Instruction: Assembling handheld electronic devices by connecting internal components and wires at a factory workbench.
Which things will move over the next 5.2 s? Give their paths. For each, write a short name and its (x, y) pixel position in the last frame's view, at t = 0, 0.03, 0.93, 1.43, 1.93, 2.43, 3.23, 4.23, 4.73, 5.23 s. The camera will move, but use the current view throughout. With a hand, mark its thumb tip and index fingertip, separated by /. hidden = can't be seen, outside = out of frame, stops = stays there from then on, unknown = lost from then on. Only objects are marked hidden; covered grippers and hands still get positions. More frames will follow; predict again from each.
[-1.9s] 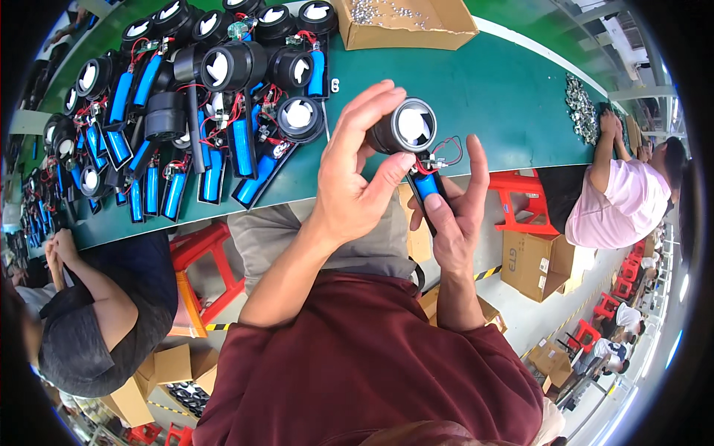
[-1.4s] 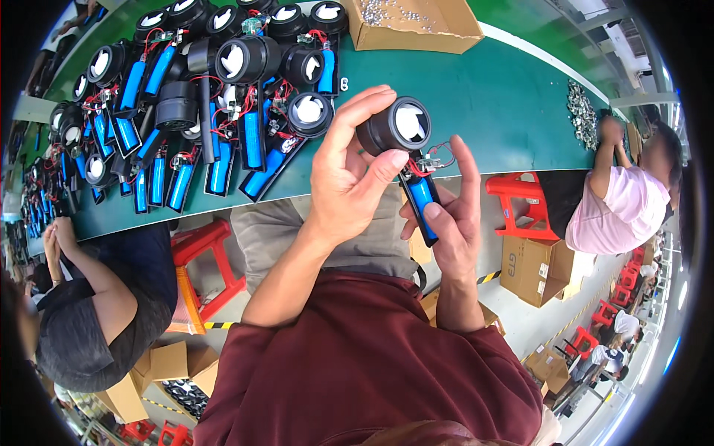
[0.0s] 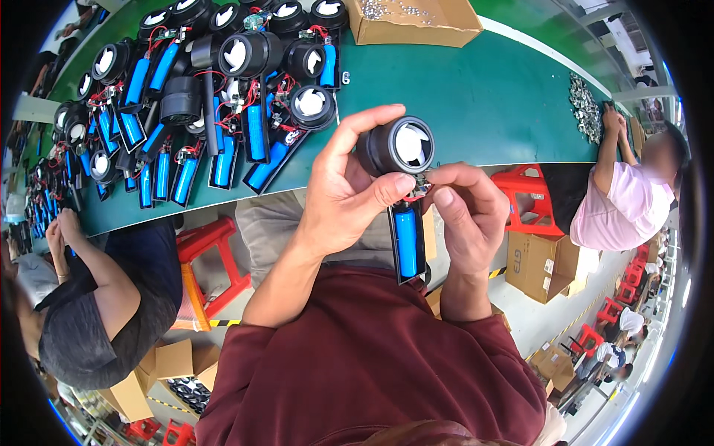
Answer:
black handheld device with round head and blue battery: (403, 190) (404, 190) (408, 190) (407, 185) (408, 189) (410, 186) (416, 181) (421, 183) (422, 183) (421, 191)
left hand: (416, 180)/(397, 107) (416, 179)/(395, 107) (420, 190)/(403, 122) (417, 185)/(396, 117) (419, 190)/(398, 121) (416, 185)/(400, 128) (428, 182)/(411, 122) (430, 183)/(416, 125) (429, 182)/(412, 123) (432, 192)/(413, 130)
right hand: (433, 196)/(434, 176) (435, 193)/(433, 175) (437, 186)/(428, 174) (433, 191)/(425, 173) (432, 196)/(427, 179) (431, 192)/(426, 180) (436, 181)/(431, 171) (438, 186)/(434, 172) (440, 193)/(438, 175) (440, 201)/(440, 184)

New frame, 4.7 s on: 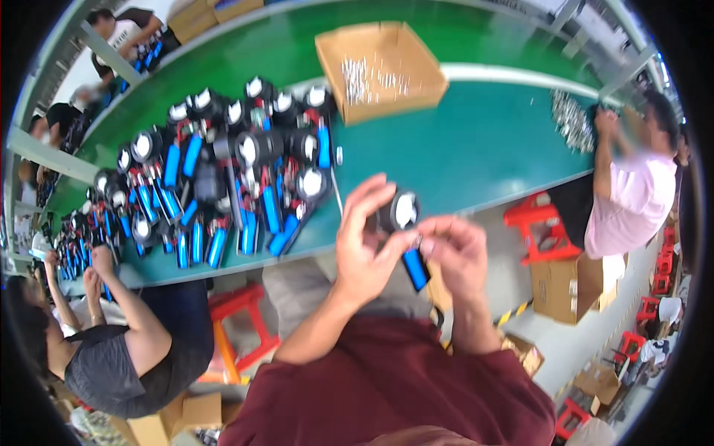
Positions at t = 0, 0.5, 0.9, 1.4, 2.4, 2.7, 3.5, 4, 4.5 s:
black handheld device with round head and blue battery: (406, 236) (405, 243) (411, 249) (414, 248) (495, 114) (495, 111) (512, 115) (507, 122) (509, 120)
left hand: (412, 235)/(389, 189) (414, 243)/(387, 195) (408, 246)/(395, 196) (413, 244)/(399, 198) (381, 212)/(379, 193) (385, 214)/(383, 195) (385, 219)/(384, 202) stops
right hand: (424, 242)/(420, 227) (424, 249)/(422, 235) (428, 250)/(425, 231) (430, 249)/(429, 228) (495, 142)/(508, 114) (497, 127)/(504, 107) (513, 124)/(522, 102) (488, 90)/(498, 76) (492, 82)/(506, 70)

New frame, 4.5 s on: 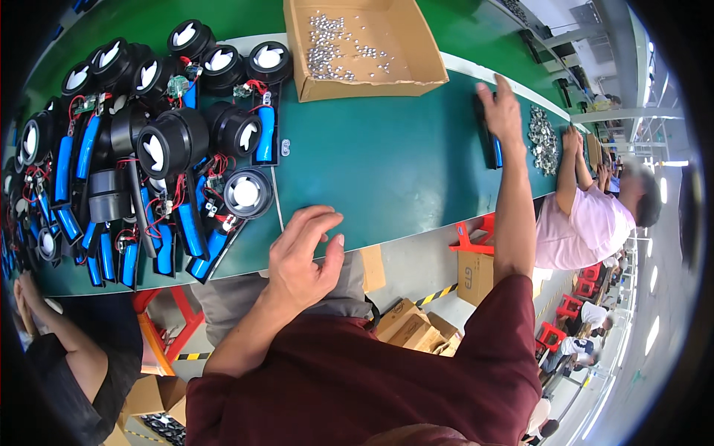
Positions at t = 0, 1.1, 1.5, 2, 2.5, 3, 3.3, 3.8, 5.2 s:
black handheld device with round head and blue battery: (486, 126) (492, 122) (479, 36) outside outside stops
black handheld device with round head and blue battery: (180, 187) (180, 187) (180, 187) (180, 187) (180, 187) (180, 187) (180, 187) (178, 183) (265, 309)
left hand: (336, 237)/(338, 217) (335, 237)/(337, 219) (333, 241)/(336, 225) (336, 258)/(340, 241) (346, 284)/(352, 273) (311, 347)/(309, 335) (311, 351)/(302, 345) (315, 352)/(310, 340) (250, 307)/(270, 257)
right hand: (483, 82)/(501, 74) (489, 134)/(506, 114) (474, 50)/(484, 35) outside (428, 22)/(428, 9) (344, 90)/(348, 69) (306, 121)/(311, 108) (189, 149)/(216, 87) (268, 305)/(261, 221)

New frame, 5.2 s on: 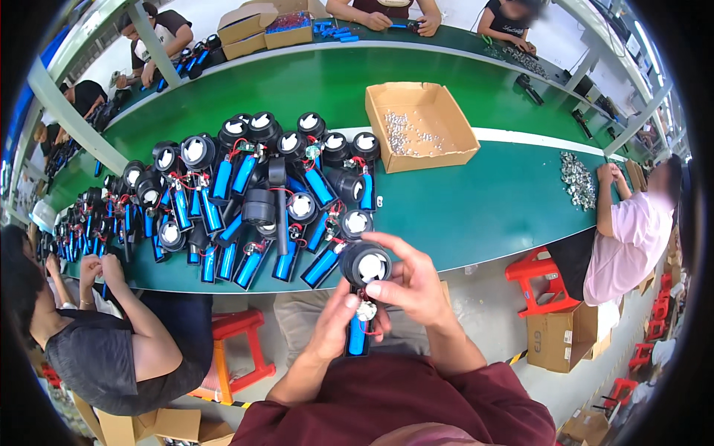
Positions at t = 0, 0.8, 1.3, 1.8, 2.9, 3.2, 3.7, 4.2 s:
black handheld device with round head and blue battery: (363, 297) (356, 296) (367, 301) (367, 301) (362, 318) (356, 326) (333, 316) (333, 313)
left hand: (352, 294)/(369, 270) (358, 298)/(341, 267) (371, 305)/(359, 270) (358, 291)/(364, 270) (371, 303)/(351, 268) (357, 308)/(338, 273) (309, 287)/(339, 275) (327, 293)/(303, 266)
right hand: (368, 285)/(368, 235) (374, 311)/(376, 278) (383, 293)/(385, 253) (381, 298)/(384, 257) (371, 317)/(371, 276) (370, 322)/(370, 283) (369, 336)/(370, 317) (351, 344)/(353, 330)

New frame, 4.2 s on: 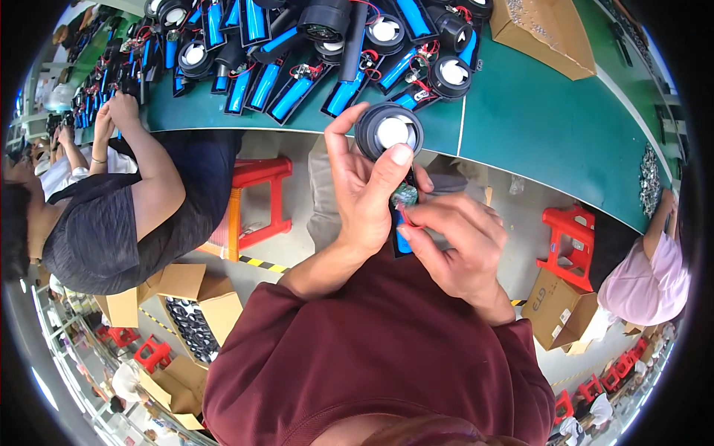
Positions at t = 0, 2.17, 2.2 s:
black handheld device with round head and blue battery: (397, 178) (426, 194) (424, 191)
left hand: (401, 146)/(370, 105) (443, 208)/(442, 180) (447, 207)/(446, 181)
right hand: (405, 228)/(418, 210) (460, 183)/(467, 171) (464, 183)/(470, 170)

